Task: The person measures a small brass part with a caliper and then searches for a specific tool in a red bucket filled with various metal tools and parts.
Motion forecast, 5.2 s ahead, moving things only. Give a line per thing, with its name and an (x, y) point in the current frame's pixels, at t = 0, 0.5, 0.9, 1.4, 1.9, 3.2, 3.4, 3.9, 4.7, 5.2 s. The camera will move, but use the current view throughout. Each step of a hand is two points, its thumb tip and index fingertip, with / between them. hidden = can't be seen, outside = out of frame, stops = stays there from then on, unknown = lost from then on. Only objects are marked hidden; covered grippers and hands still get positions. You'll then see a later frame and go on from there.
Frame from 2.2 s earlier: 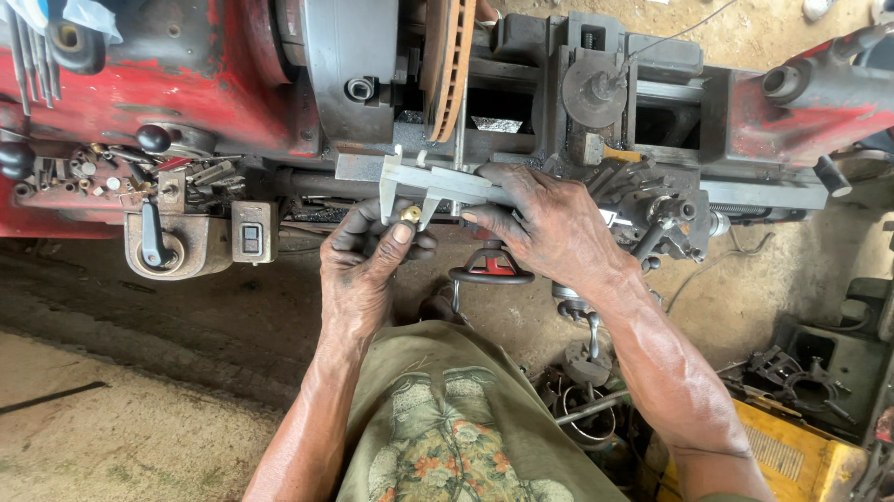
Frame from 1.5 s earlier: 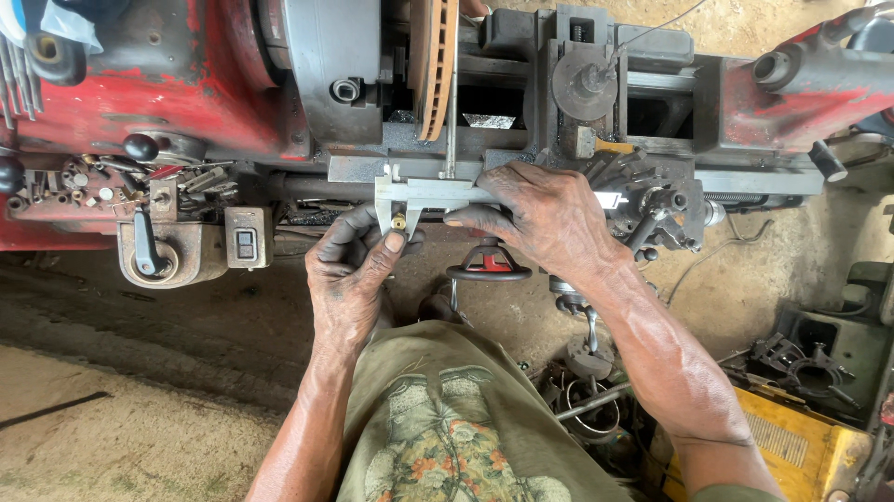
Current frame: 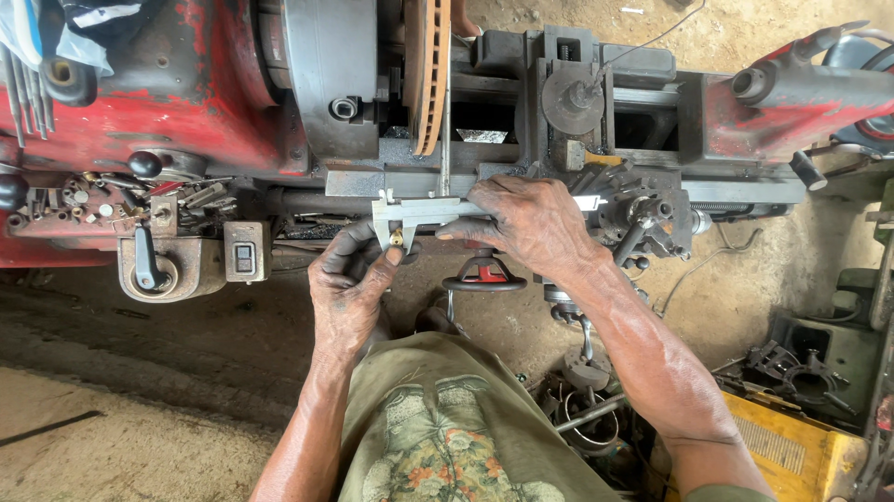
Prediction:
steel vernier caliper: (455, 209) (453, 209) (452, 209) (454, 206) (454, 206) (450, 193) (454, 204) (287, 37) outside outside
small brass fitting: (395, 237) (394, 235) (394, 235) (396, 233) (397, 231) (398, 228) (403, 244) (387, 297) (234, 296) (198, 244)
left hand: (404, 259)/(395, 238) (402, 258)/(392, 238) (405, 255)/(396, 237) (405, 253)/(397, 233) (406, 251)/(397, 232) (406, 255)/(400, 233) (408, 275)/(403, 251) (390, 314)/(390, 305) (236, 313)/(245, 303) (201, 265)/(203, 243)
right hand: (447, 235)/(482, 221) (444, 234)/(481, 220) (441, 233)/(479, 218) (444, 231)/(480, 216) (442, 235)/(481, 219) (445, 225)/(477, 209) (450, 240)/(478, 220) (281, 80)/(274, 58) outside (127, 142)/(150, 124)

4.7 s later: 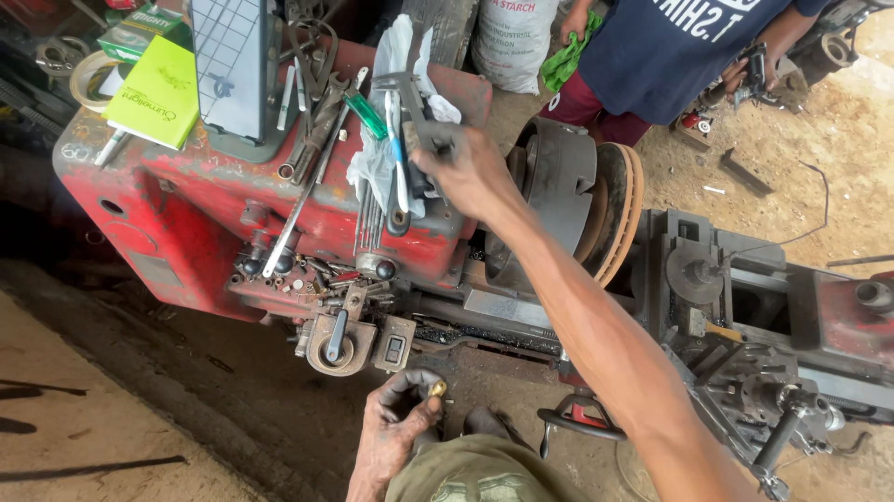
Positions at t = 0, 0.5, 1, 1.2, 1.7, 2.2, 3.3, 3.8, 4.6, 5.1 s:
small brass fitting: (437, 389) (435, 343) (450, 354) (492, 347) (581, 323) (627, 340) hidden outside hidden hidden
left hand: (441, 406)/(441, 397) (438, 361)/(434, 342) (455, 373)/(446, 360) (493, 365)/(488, 354) (586, 341)/(591, 320) (630, 356)/(645, 338) unknown
right hand: (413, 160)/(418, 139) (448, 272)/(447, 257) (459, 365)/(451, 356) (503, 363)/(494, 352) (592, 339)/(577, 322) (634, 359)/(620, 346) (714, 487)/(696, 463) outside outside outside

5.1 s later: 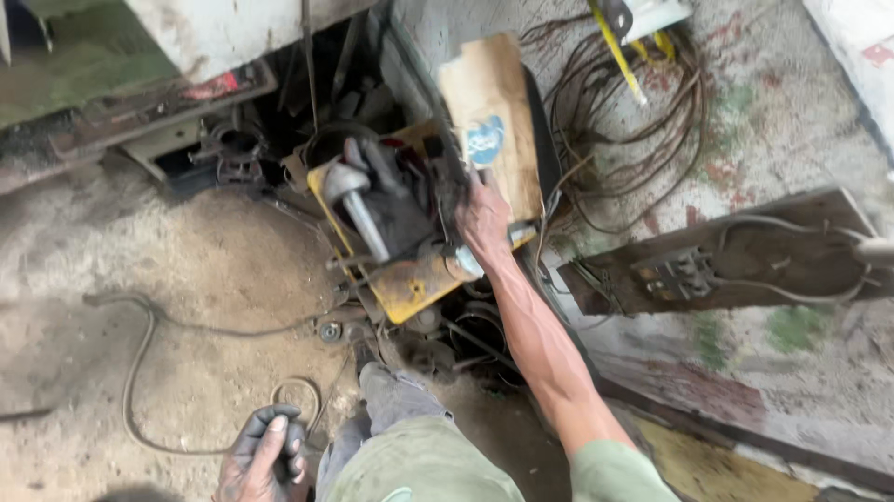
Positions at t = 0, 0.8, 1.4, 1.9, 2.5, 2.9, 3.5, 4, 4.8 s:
cardboard sheet with blue logo: (492, 132) (471, 128) stops
conical steel lathe center: (353, 204) (359, 210) (352, 206) (369, 185) (457, 189) (451, 186) stops
dark work glove: (397, 198) (397, 198) (413, 197) (453, 274) (454, 258) stops
dark-handled screwdriver: hidden hidden hidden (379, 166) (379, 166) (379, 166) (384, 159) (314, 173) (308, 174)
left hand: (282, 434)/(292, 418) (378, 221)/(350, 248) (350, 219)/(338, 235) (343, 200)/(331, 188) (442, 182)/(446, 164) (438, 172)/(451, 152) (372, 177)/(355, 170) (309, 188)/(298, 194) (306, 186)/(291, 190)
right hand: (465, 194)/(466, 175) (384, 206)/(411, 180) (410, 221)/(429, 189) (427, 262)/(448, 284) (422, 253)/(471, 267) (372, 211)/(395, 192) (388, 204)/(411, 181) (361, 183)/(357, 172) (368, 181)/(373, 188)

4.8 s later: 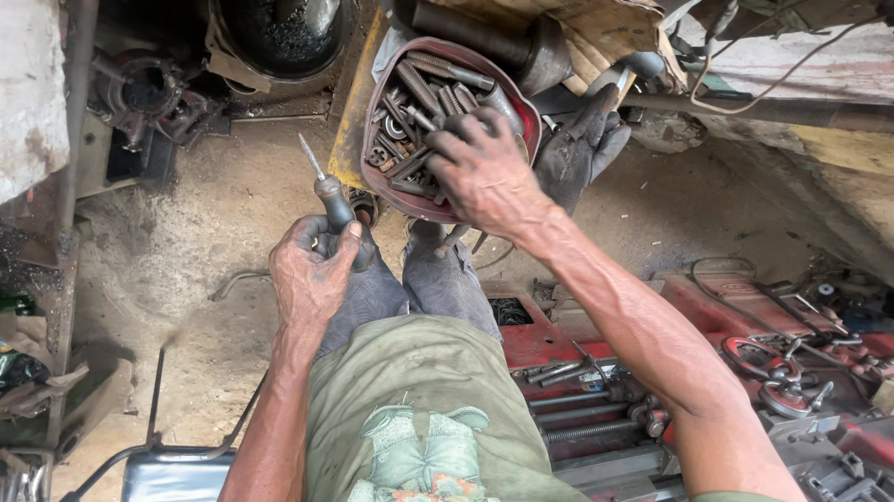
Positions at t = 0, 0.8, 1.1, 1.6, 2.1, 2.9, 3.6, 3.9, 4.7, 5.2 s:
small brass fitting: hidden hidden (400, 210) (480, 207) (513, 213) (505, 215) (514, 218) (486, 227) (424, 250) (405, 258)
dark-handled screwdriver: (337, 206) (354, 202) (432, 150) stops
steel threading tap: hidden (472, 147) (511, 168) (528, 206) (550, 208) (564, 216) (557, 224) (521, 229) (462, 248) (442, 254)
left hand: (358, 236)/(341, 244) (375, 236)/(357, 242) (447, 210)/(430, 200) (492, 188)/(504, 190) (522, 228)/(521, 188) (509, 229)/(503, 206) (515, 235)/(502, 209) (490, 247)/(476, 221) (427, 269)/(413, 246) (410, 277)/(396, 255)
right hand: (430, 178)/(439, 178) (465, 168)/(469, 149) (534, 174)/(525, 155) (529, 239)/(527, 220) (544, 237)/(541, 209) (552, 234)/(561, 217) (540, 229)/(552, 220) (503, 239)/(512, 229) (445, 259)/(454, 247) (421, 264)/(433, 249)

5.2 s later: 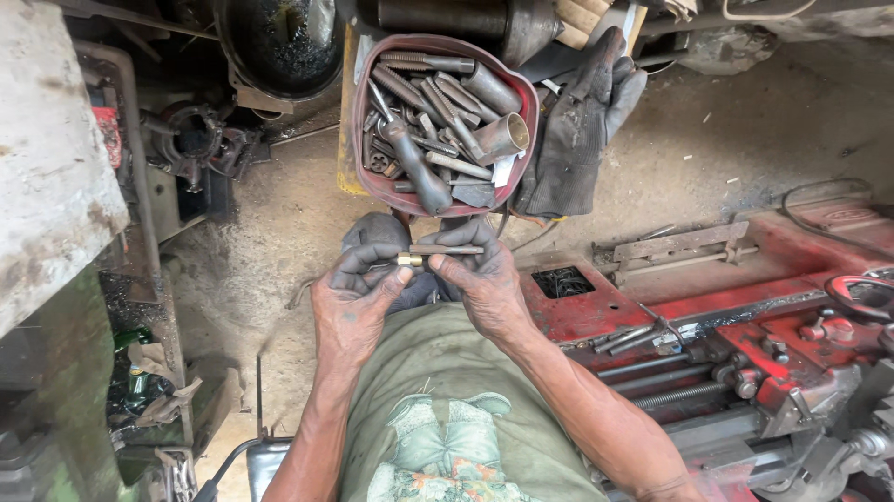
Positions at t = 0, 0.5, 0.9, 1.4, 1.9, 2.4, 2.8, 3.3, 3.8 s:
small brass fitting: (409, 259) (406, 264) (407, 265) (409, 266) (409, 264) (407, 263) (373, 250) (356, 245) (350, 227)
dark-handled screwdriver: (408, 153) (408, 153) (408, 153) (408, 153) (408, 153) (408, 153) (408, 153) (424, 125) (439, 99)
left hand: (416, 278)/(401, 257) (411, 284)/(397, 265) (413, 282)/(398, 266) (409, 279)/(395, 266) (415, 277)/(400, 263) (411, 275)/(400, 259) (374, 257)/(372, 247) (353, 249)/(355, 241) (344, 230)/(353, 217)
right hand: (424, 264)/(436, 245) (430, 271)/(445, 260) (430, 271)/(446, 265) (432, 271)/(448, 266) (431, 269)/(444, 263) (439, 264)/(447, 252) (431, 189)/(420, 212) (440, 130)/(439, 111) (404, 155)/(413, 160)

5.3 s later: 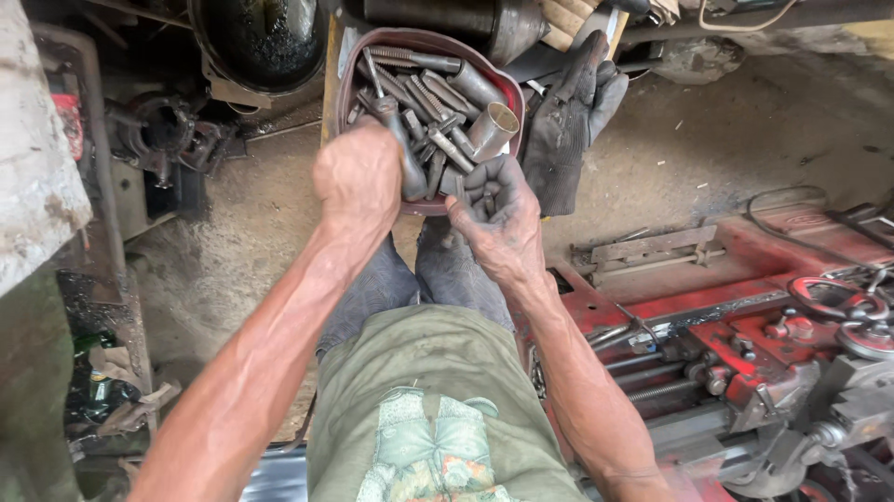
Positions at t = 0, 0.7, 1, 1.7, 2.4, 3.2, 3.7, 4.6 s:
small brass fitting: hidden hidden hidden (366, 193) (381, 201) (365, 251) (354, 263) (357, 261)
steel threading tap: hidden (387, 173) (404, 201) (423, 223) (421, 226) (402, 253) (387, 258) (391, 254)
left hand: (368, 158)/(370, 164) (383, 224)/(383, 229) (405, 243)/(413, 237) (379, 209)/(374, 186) (381, 217)/(377, 191) (364, 271)/(357, 241) (354, 280)/(348, 255) (357, 277)/(351, 255)
right hand: (456, 208)/(469, 191) (468, 204)/(460, 184) (406, 210)/(400, 199) (410, 225)/(408, 222) (407, 229)/(402, 224) (398, 261)/(394, 259) (390, 266)/(385, 265) (394, 266)/(390, 267)

